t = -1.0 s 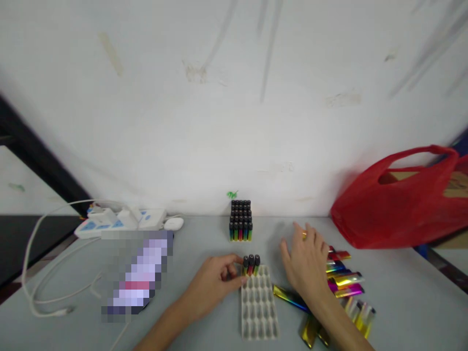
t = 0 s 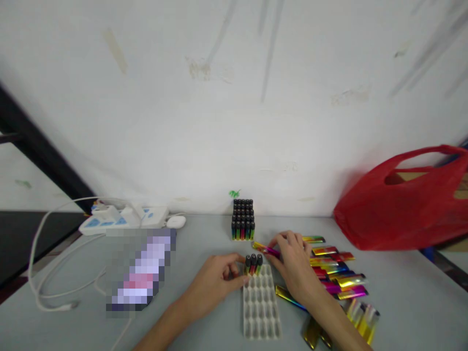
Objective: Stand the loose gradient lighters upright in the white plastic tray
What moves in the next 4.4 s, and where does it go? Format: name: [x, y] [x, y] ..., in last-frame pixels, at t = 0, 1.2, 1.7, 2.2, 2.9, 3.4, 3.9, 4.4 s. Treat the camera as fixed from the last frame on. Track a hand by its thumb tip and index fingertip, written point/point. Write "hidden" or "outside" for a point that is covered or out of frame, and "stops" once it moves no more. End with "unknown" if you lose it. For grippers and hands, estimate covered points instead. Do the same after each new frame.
pink and gold gradient lighter: [267, 250] [275, 245] [279, 249] [282, 248] [282, 250] [280, 250] [282, 251] [278, 252]
right hand: [269, 252]/[268, 248] [276, 231]/[266, 232] [279, 229]/[279, 255] [277, 236]/[285, 258] [277, 236]/[282, 260] [273, 235]/[279, 260] [275, 240]/[283, 260] [276, 232]/[272, 245]

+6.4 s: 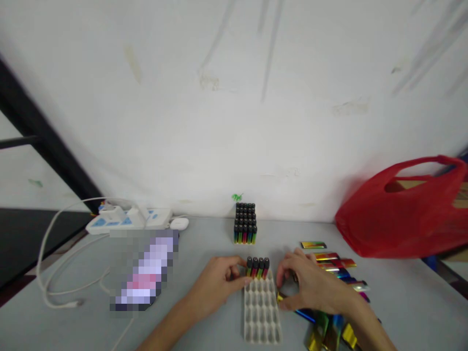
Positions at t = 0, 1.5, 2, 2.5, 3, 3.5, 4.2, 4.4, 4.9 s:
blue and gold gradient lighter: [296, 308] [286, 245] [274, 256] [283, 255] [285, 259] [273, 266] [272, 267] [272, 267] [283, 254]
green and gold gradient lighter: [249, 266] [249, 266] [247, 261] [255, 260] [254, 256] [249, 266] stops
white plastic tray: [263, 307] [256, 299] [256, 300] [261, 311] stops
left hand: [252, 278]/[248, 277] [252, 282]/[247, 273] [253, 280]/[248, 274] [255, 289]/[247, 284] [255, 289]/[244, 286] [255, 288]/[249, 281] [251, 277]/[244, 280] [250, 274]/[241, 281] [256, 274]/[243, 283]
right hand: [283, 304]/[281, 286] [277, 247]/[283, 255] [249, 270]/[248, 253] [256, 257]/[257, 250] [259, 257]/[258, 249] [247, 271]/[248, 263] [250, 271]/[249, 263] [250, 271]/[249, 263] [277, 236]/[267, 248]

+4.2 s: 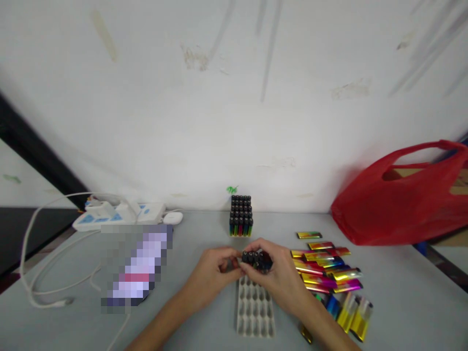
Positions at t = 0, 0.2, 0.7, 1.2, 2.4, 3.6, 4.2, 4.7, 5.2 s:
blue and gold gradient lighter: [266, 261] [266, 261] [278, 248] [285, 241] [281, 247] [278, 243] [279, 248] [275, 246] [271, 252]
white plastic tray: [255, 302] [255, 302] [256, 302] [256, 302] [256, 303] [256, 301] [254, 297] [253, 288] [253, 290]
left hand: [246, 271]/[240, 274] [245, 268]/[236, 275] [252, 268]/[239, 277] [254, 270]/[238, 275] [249, 274]/[241, 272] [250, 288]/[239, 280] [250, 286]/[238, 278] [248, 280]/[238, 271] [249, 280]/[239, 270]
right hand: [245, 265]/[244, 257] [245, 266]/[244, 257] [272, 230]/[262, 242] [285, 221]/[274, 232] [275, 234]/[283, 258] [277, 225]/[273, 246] [272, 235]/[280, 259] [271, 230]/[270, 253] [278, 233]/[277, 246]

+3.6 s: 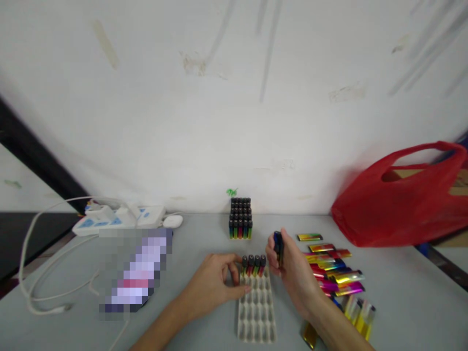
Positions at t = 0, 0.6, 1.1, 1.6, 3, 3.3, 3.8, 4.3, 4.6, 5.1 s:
blue and gold gradient lighter: [279, 247] [279, 251] [276, 250] [272, 255] [264, 258] stops
green and gold gradient lighter: [310, 237] [310, 237] [310, 237] [310, 237] [309, 238] [293, 236] [274, 241] [267, 247] [269, 248] [264, 248]
white plastic tray: [257, 306] [255, 302] [253, 293] stops
left hand: [250, 293]/[240, 285] [251, 291]/[238, 282] [248, 285]/[239, 276] [249, 284]/[239, 275] [249, 284]/[243, 269] [249, 284]/[243, 269] [249, 284]/[240, 273] [249, 284]/[240, 275] [249, 283]/[239, 276] [249, 284]/[243, 269]
right hand: [277, 229]/[273, 250] [272, 239]/[280, 263] [271, 234]/[271, 257] [278, 237]/[278, 249] [289, 239]/[298, 240] [285, 242]/[282, 243] [273, 246]/[269, 235] [273, 253]/[265, 245] [274, 254]/[264, 253] [270, 253]/[264, 254]

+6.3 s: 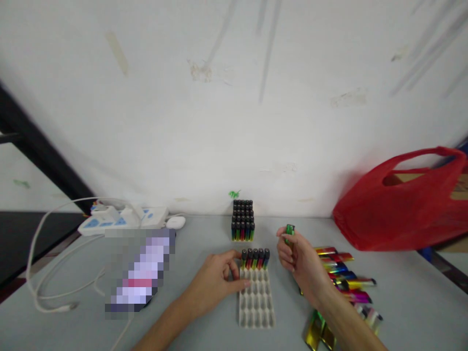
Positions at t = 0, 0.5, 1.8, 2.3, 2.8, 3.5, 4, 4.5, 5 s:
green and gold gradient lighter: [290, 239] [288, 245] [282, 251] [283, 248] [286, 243] [279, 249] [250, 268] [245, 272] [245, 271]
left hand: [251, 286]/[245, 270] [251, 286]/[243, 274] [251, 285]/[239, 278] [252, 285]/[239, 278] [251, 286]/[239, 279] [251, 286]/[247, 268] [252, 288]/[249, 267] [250, 289]/[247, 271] [250, 288]/[248, 271]
right hand: [282, 235]/[280, 236] [283, 230]/[290, 256] [276, 237]/[283, 261] [278, 232]/[282, 258] [288, 226]/[278, 233] [275, 241]/[270, 233] [248, 276]/[251, 263] [243, 281]/[244, 272] [245, 279]/[244, 261]

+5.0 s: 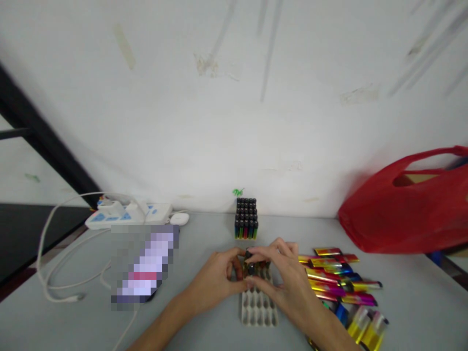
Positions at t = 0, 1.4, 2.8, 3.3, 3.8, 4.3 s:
silver and gold gradient lighter: [328, 252] [296, 236] [296, 240] [296, 244] [288, 249] [289, 250]
right hand: [248, 277]/[247, 258] [291, 247]/[282, 234] [286, 238]/[289, 235] [291, 227]/[298, 254] [282, 239]/[291, 260] [282, 238]/[291, 260]

